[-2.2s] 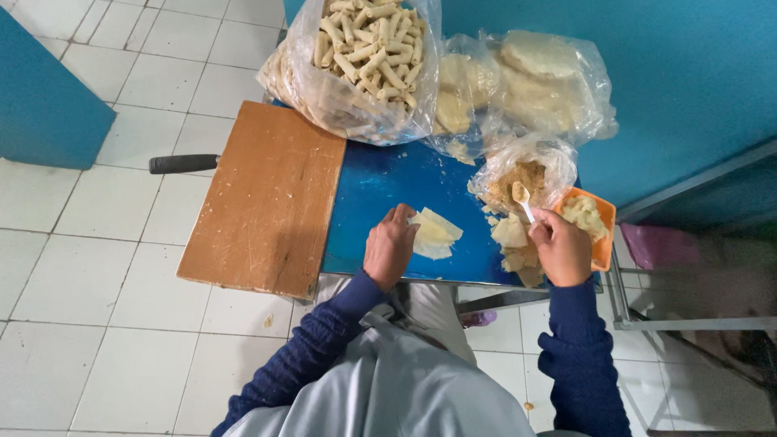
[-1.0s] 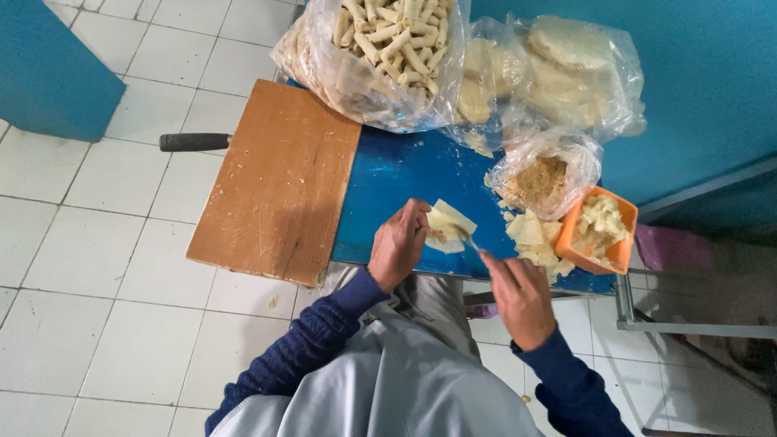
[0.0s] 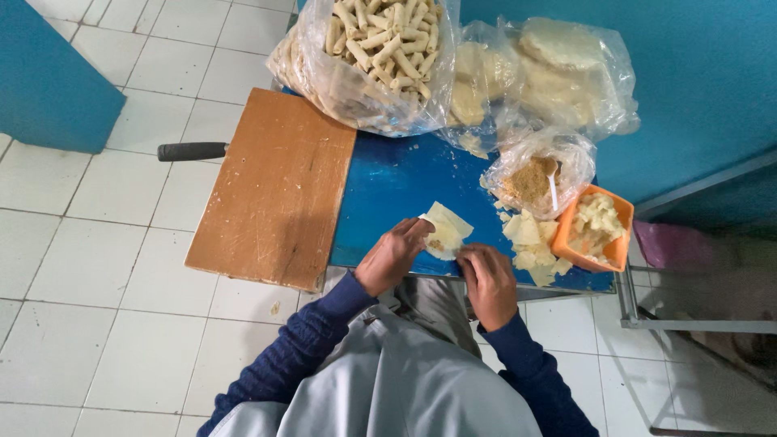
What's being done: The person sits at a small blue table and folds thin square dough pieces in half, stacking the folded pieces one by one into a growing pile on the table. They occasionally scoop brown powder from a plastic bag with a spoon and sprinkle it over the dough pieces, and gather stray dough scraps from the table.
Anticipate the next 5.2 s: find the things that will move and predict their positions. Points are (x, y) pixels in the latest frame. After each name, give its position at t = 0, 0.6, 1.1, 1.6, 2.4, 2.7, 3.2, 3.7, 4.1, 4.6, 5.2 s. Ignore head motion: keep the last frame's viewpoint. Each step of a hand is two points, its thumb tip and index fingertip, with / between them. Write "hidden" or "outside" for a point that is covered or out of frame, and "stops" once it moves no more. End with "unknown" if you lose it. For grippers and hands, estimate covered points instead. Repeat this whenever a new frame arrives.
left hand: (423, 246)/(431, 230) (426, 257)/(434, 244) (425, 260)/(433, 245) (424, 261)/(433, 246) (427, 253)/(433, 245) (427, 254)/(434, 244) (424, 257)/(434, 244) (425, 255)/(436, 246) (433, 259)/(434, 255) (431, 252)/(434, 250) (432, 245)/(433, 244)
right hand: (465, 260)/(463, 255) (460, 268)/(462, 251) (463, 272)/(467, 260) (460, 267)/(468, 263) (439, 277)/(446, 254) (442, 278)/(452, 252) (463, 268)/(467, 264) (439, 269)/(446, 254) (450, 260)/(453, 261) (443, 261)/(443, 252) (443, 251)/(444, 246)

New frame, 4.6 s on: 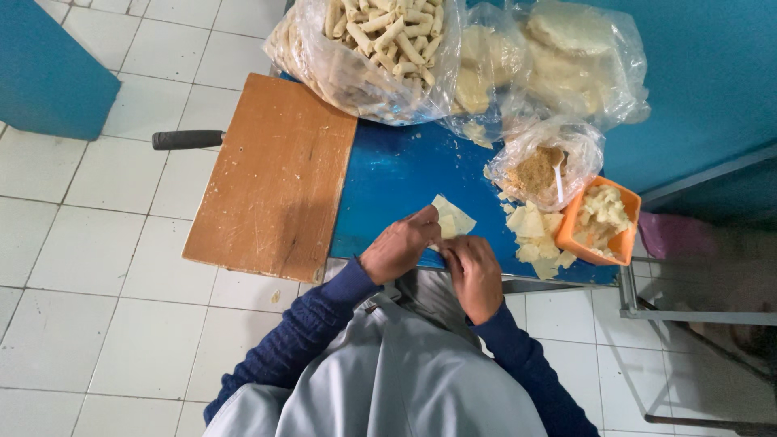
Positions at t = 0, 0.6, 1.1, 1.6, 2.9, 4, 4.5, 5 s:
left hand: (433, 243)/(436, 241) (434, 236)/(434, 235) (430, 236)/(434, 232) (426, 235)/(434, 234) (431, 236)/(431, 235) (423, 230)/(427, 221) (425, 229)/(424, 220) (415, 229)/(417, 223)

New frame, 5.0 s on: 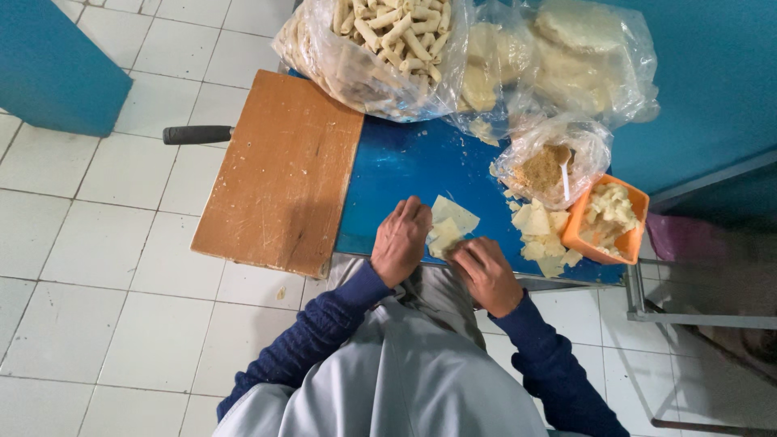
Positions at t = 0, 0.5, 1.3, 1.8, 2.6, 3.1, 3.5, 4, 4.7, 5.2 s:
thin pale dough wrapper: hidden (428, 218) (400, 206) (400, 206) (404, 212) (406, 213) (406, 213) (420, 227) (441, 236) (448, 248)
thin pale dough wrapper: (455, 215) (440, 215) (418, 208) (418, 208) (420, 208) (421, 208) (420, 206) (449, 193) stops
left hand: (420, 227)/(422, 221) (409, 214)/(414, 203) (436, 261)/(434, 251) (435, 257)/(436, 245) (387, 209)/(388, 184) (389, 202)/(389, 197) (398, 204)/(390, 206) (409, 215)/(406, 213) (421, 232)/(418, 229) (421, 238)/(432, 229)
right hand: (454, 263)/(453, 254) (456, 267)/(449, 260) (448, 261)/(452, 249) (454, 254)/(455, 246) (461, 239)/(442, 221) (439, 168)/(438, 165) (432, 200)/(438, 196) (465, 196)/(470, 181) (452, 236)/(462, 224) (535, 237)/(537, 216)

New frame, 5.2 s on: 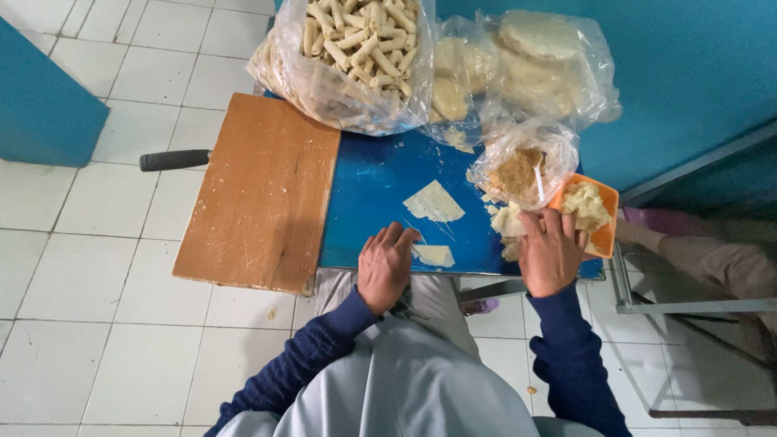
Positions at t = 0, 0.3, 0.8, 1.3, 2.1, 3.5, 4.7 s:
thin pale dough wrapper: (433, 255) (434, 255) (448, 250) (436, 248) (429, 217) (409, 245) (420, 247)
small torn dough scrap: hidden hidden hidden hidden hidden (489, 250) (438, 250)
left hand: (406, 247)/(416, 237) (415, 241)/(414, 242) (436, 230)/(434, 236) (427, 230)/(429, 238) (417, 208)/(408, 211) (472, 262)/(469, 239) (416, 244)/(410, 231)
right hand: (518, 238)/(517, 218) (533, 214)/(533, 207) (520, 223)/(516, 215) (459, 246)/(451, 229) (452, 228)/(444, 218) (502, 253)/(493, 253) (436, 252)/(439, 252)

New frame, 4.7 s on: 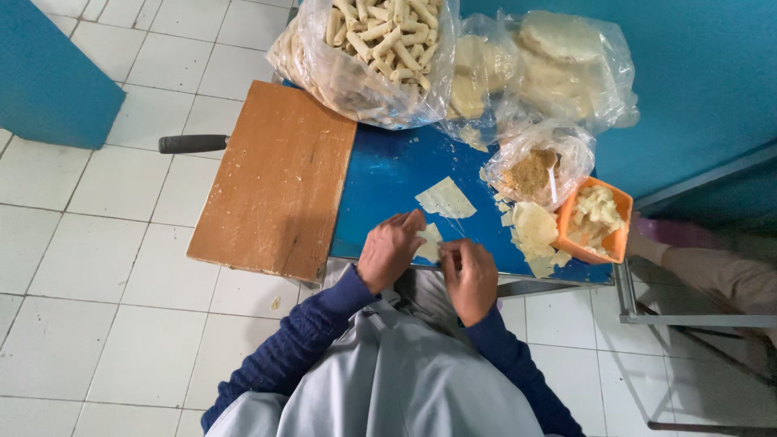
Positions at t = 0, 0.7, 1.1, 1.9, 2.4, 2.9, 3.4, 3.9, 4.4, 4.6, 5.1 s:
small white plastic spoon: (551, 180) (551, 180) (551, 180) (553, 173) (536, 194) (494, 219) (441, 250) (448, 255) (538, 180) (539, 186) (539, 186)
small torn dough scrap: (446, 248) (450, 255) (504, 236) hidden hidden hidden hidden hidden hidden hidden hidden
left hand: (424, 241)/(419, 227) (435, 285)/(441, 250) (435, 285)/(443, 250) (426, 257)/(427, 237) (416, 253)/(412, 239) (410, 247)/(406, 235) (406, 238)/(408, 224) (410, 250)/(411, 220) (407, 248)/(410, 219) (409, 250)/(412, 218) (411, 253)/(412, 218)
right hand: (443, 249)/(447, 251) (452, 248)/(456, 248) (514, 235)/(515, 230) (553, 183)/(561, 178) (542, 203)/(540, 194) (517, 243)/(512, 229) (474, 268)/(460, 254) (483, 277)/(463, 258) (527, 205)/(530, 195) (461, 258)/(463, 251) (454, 260)/(458, 256)

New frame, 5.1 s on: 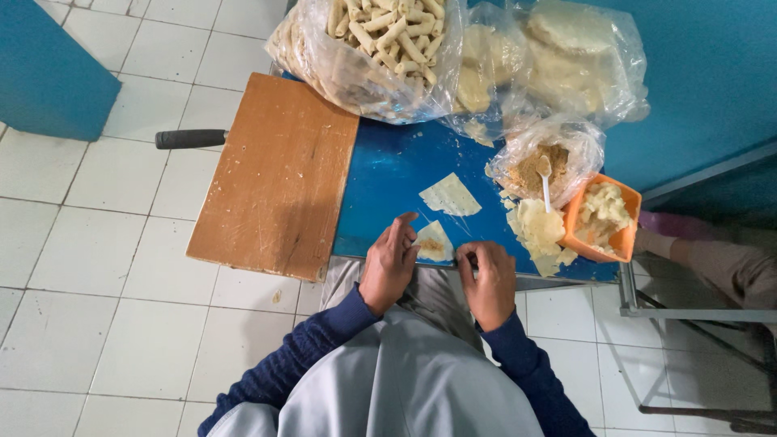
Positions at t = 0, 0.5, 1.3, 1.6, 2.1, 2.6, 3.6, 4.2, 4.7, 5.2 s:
small white plastic spoon: (545, 182) (545, 182) (545, 182) (545, 182) (545, 182) (545, 182) (545, 182) (543, 180) (542, 178) (537, 195)
thin pale dough wrapper: (432, 243) (433, 243) (433, 241) (433, 237) (433, 242) (434, 238) (432, 224) hidden hidden hidden
thin pale dough wrapper: (449, 195) (449, 195) (449, 195) (449, 195) (449, 195) (449, 195) (449, 195) (458, 197) (456, 214) (438, 220)
left hand: (414, 249)/(415, 213) (416, 248)/(418, 214) (430, 266)/(429, 241) (426, 245)/(429, 242) (427, 252)/(426, 244) (429, 238)/(427, 236) (418, 203)/(418, 194) (440, 190)/(436, 187) (442, 210)/(434, 209) (410, 224)/(413, 210)
right hand: (457, 256)/(461, 252) (458, 252)/(461, 249) (447, 259)/(444, 252) (446, 242)/(448, 241) (440, 250)/(440, 243) (441, 244)/(440, 237) (446, 238)/(437, 215) (519, 85)/(515, 73) (544, 193)/(550, 181) (547, 211)/(543, 197)

